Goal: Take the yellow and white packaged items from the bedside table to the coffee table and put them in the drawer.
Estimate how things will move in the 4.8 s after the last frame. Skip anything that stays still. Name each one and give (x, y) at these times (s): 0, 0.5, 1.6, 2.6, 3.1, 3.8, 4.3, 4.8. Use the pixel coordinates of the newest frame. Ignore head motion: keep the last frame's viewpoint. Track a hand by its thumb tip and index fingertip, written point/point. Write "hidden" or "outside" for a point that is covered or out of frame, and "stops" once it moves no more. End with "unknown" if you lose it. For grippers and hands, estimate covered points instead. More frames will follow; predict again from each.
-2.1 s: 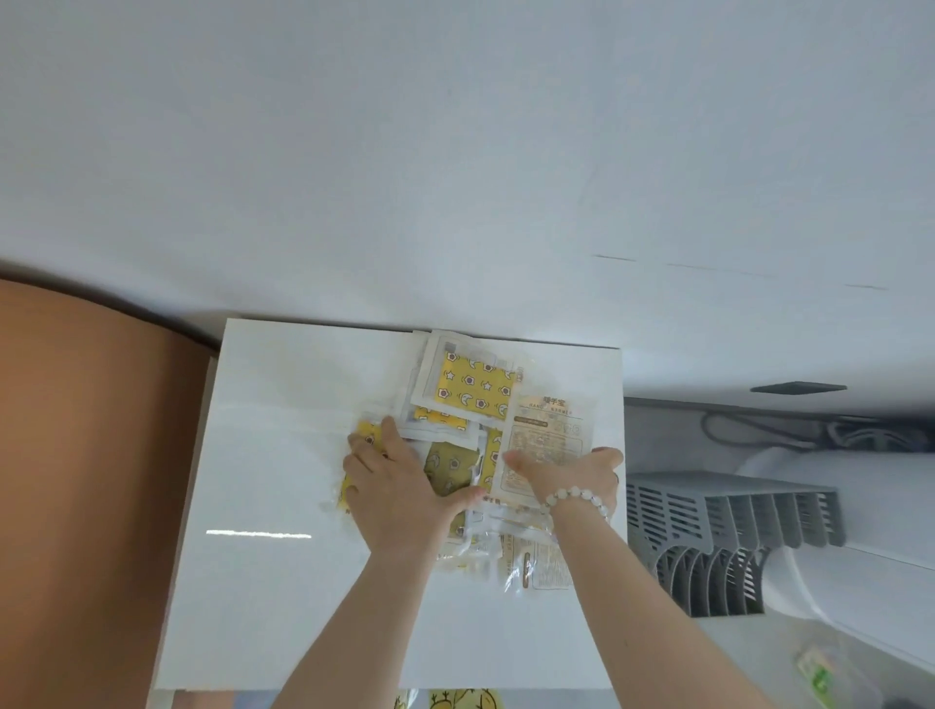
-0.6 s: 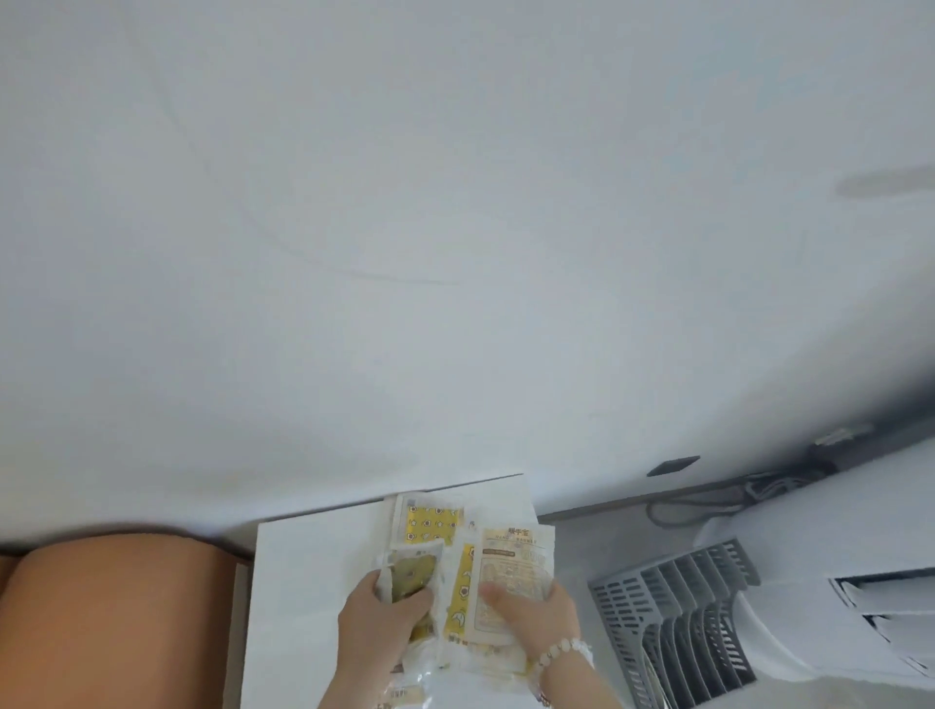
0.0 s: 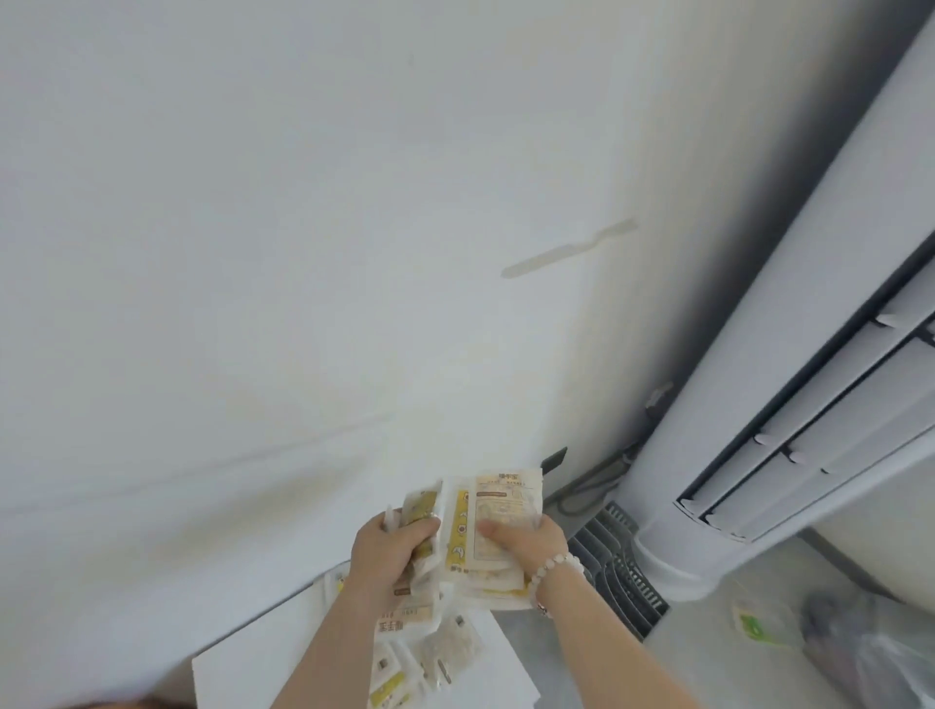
crumpled bunch of yellow and white packets: (418, 534) (494, 589) outside hidden hidden hidden hidden hidden
stack of yellow and white packets: (497, 526) (583, 615) hidden hidden hidden hidden hidden hidden
left hand: (438, 526)/(421, 537) (526, 583)/(513, 582) unknown
right hand: (473, 529)/(495, 520) (558, 602)/(584, 600) unknown

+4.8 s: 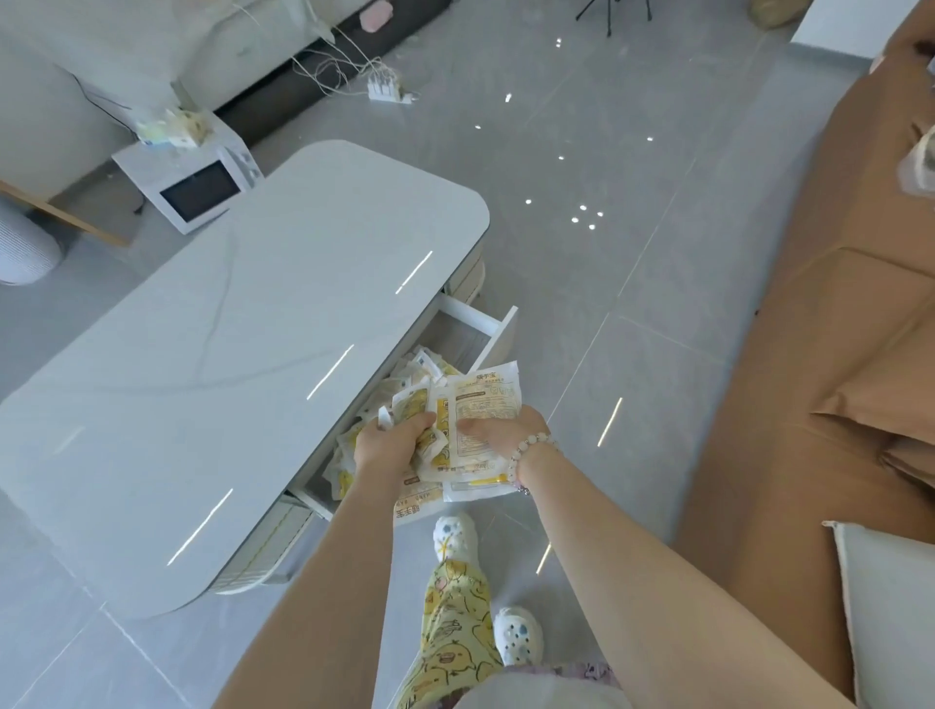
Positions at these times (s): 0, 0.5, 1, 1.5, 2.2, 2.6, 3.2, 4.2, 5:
crumpled bunch of yellow and white packets: (412, 412) (393, 347) (392, 389) (393, 384) (409, 371) (407, 371) hidden hidden hidden
stack of yellow and white packets: (475, 418) (440, 343) (430, 376) (416, 370) (434, 358) (439, 358) hidden hidden hidden
left hand: (432, 411)/(403, 419) (404, 335)/(385, 356) (402, 380)/(396, 397) (402, 379)/(389, 393) (423, 368)/(391, 378) (412, 372)/(382, 387) (317, 331)/(305, 333) outside unknown
right hand: (450, 421)/(472, 414) (419, 345)/(441, 346) (409, 378)/(435, 381) (405, 380)/(429, 373) (427, 363)/(448, 349) (438, 361)/(454, 334) (337, 285)/(337, 290) outside unknown

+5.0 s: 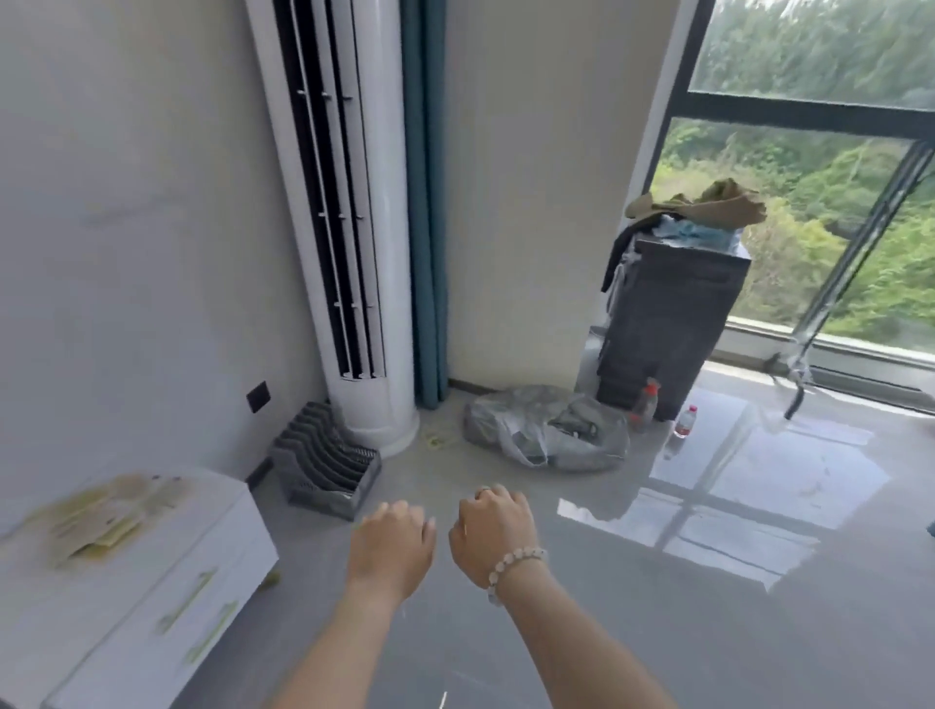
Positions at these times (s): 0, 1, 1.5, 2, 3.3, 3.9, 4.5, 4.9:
white-backed bunch of yellow and white packets: hidden (84, 526) (84, 526) (84, 526) (92, 532) (97, 553) (71, 581) (46, 601)
yellow-patterned bunch of packets: hidden (72, 504) (72, 504) (72, 504) (72, 504) (98, 499) (105, 500) (106, 491)
left hand: (430, 506)/(417, 520) (148, 468)/(141, 497) outside (12, 495)/outside (54, 516)/(16, 543) (92, 522)/(29, 561) (72, 548)/(50, 577) (50, 564)/(38, 585)
right hand: (456, 510)/(464, 514) (179, 453)/(194, 463) (13, 452)/(40, 465) (26, 430)/(53, 441) (95, 479)/(140, 463) (91, 501)/(147, 469) (99, 501)/(131, 487) (100, 493)/(127, 480)

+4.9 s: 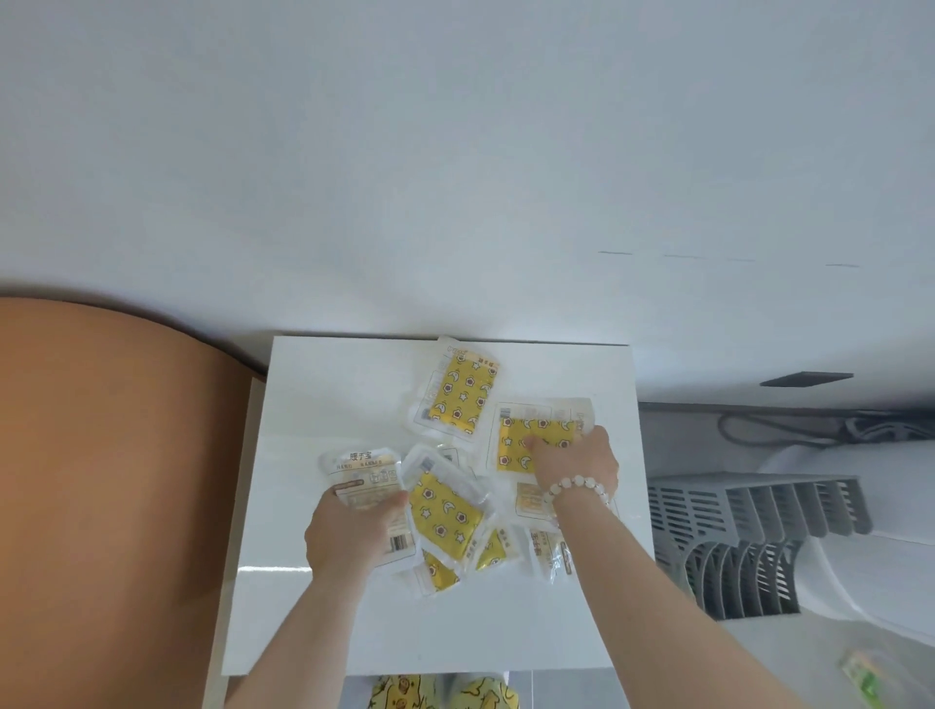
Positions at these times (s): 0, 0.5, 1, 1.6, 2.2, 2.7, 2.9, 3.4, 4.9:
white-backed bunch of yellow and white packets: (371, 497) (299, 494) (499, 359) hidden hidden hidden hidden hidden hidden
yellow-patterned bunch of packets: (539, 446) (550, 469) (928, 492) hidden hidden hidden hidden hidden hidden
left hand: (402, 488)/(376, 491) (338, 478)/(308, 496) (592, 398)/(557, 353) unknown
right hand: (532, 433)/(572, 440) (543, 445)/(590, 458) (876, 448)/(896, 485) unknown

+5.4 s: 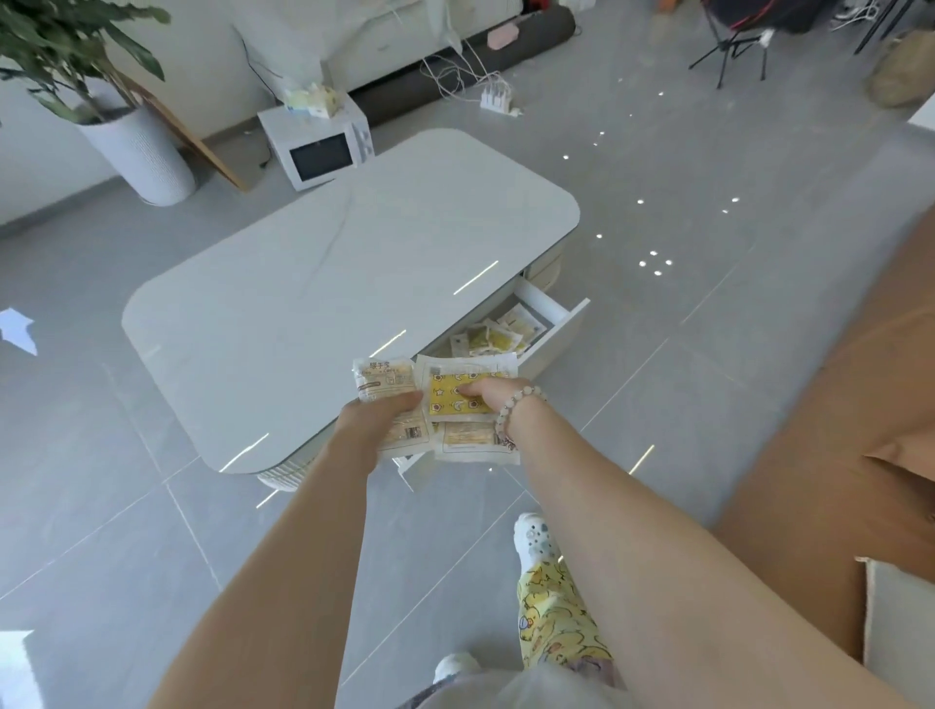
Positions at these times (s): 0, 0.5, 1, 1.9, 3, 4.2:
white-backed bunch of yellow and white packets: (390, 399) (462, 315) (466, 310) (497, 309) (508, 296) hidden
yellow-patterned bunch of packets: (469, 401) (527, 316) (516, 309) (526, 315) (523, 288) hidden
left hand: (424, 398)/(410, 395) (489, 314)/(475, 318) (482, 303)/(472, 316) (507, 321)/(504, 317) (494, 305)/(486, 310) (184, 304)/(182, 296)
right hand: (459, 389)/(475, 400) (519, 300)/(530, 317) (506, 298)/(518, 314) (533, 312)/(539, 305) (522, 286)/(520, 284) (155, 209)/(168, 225)

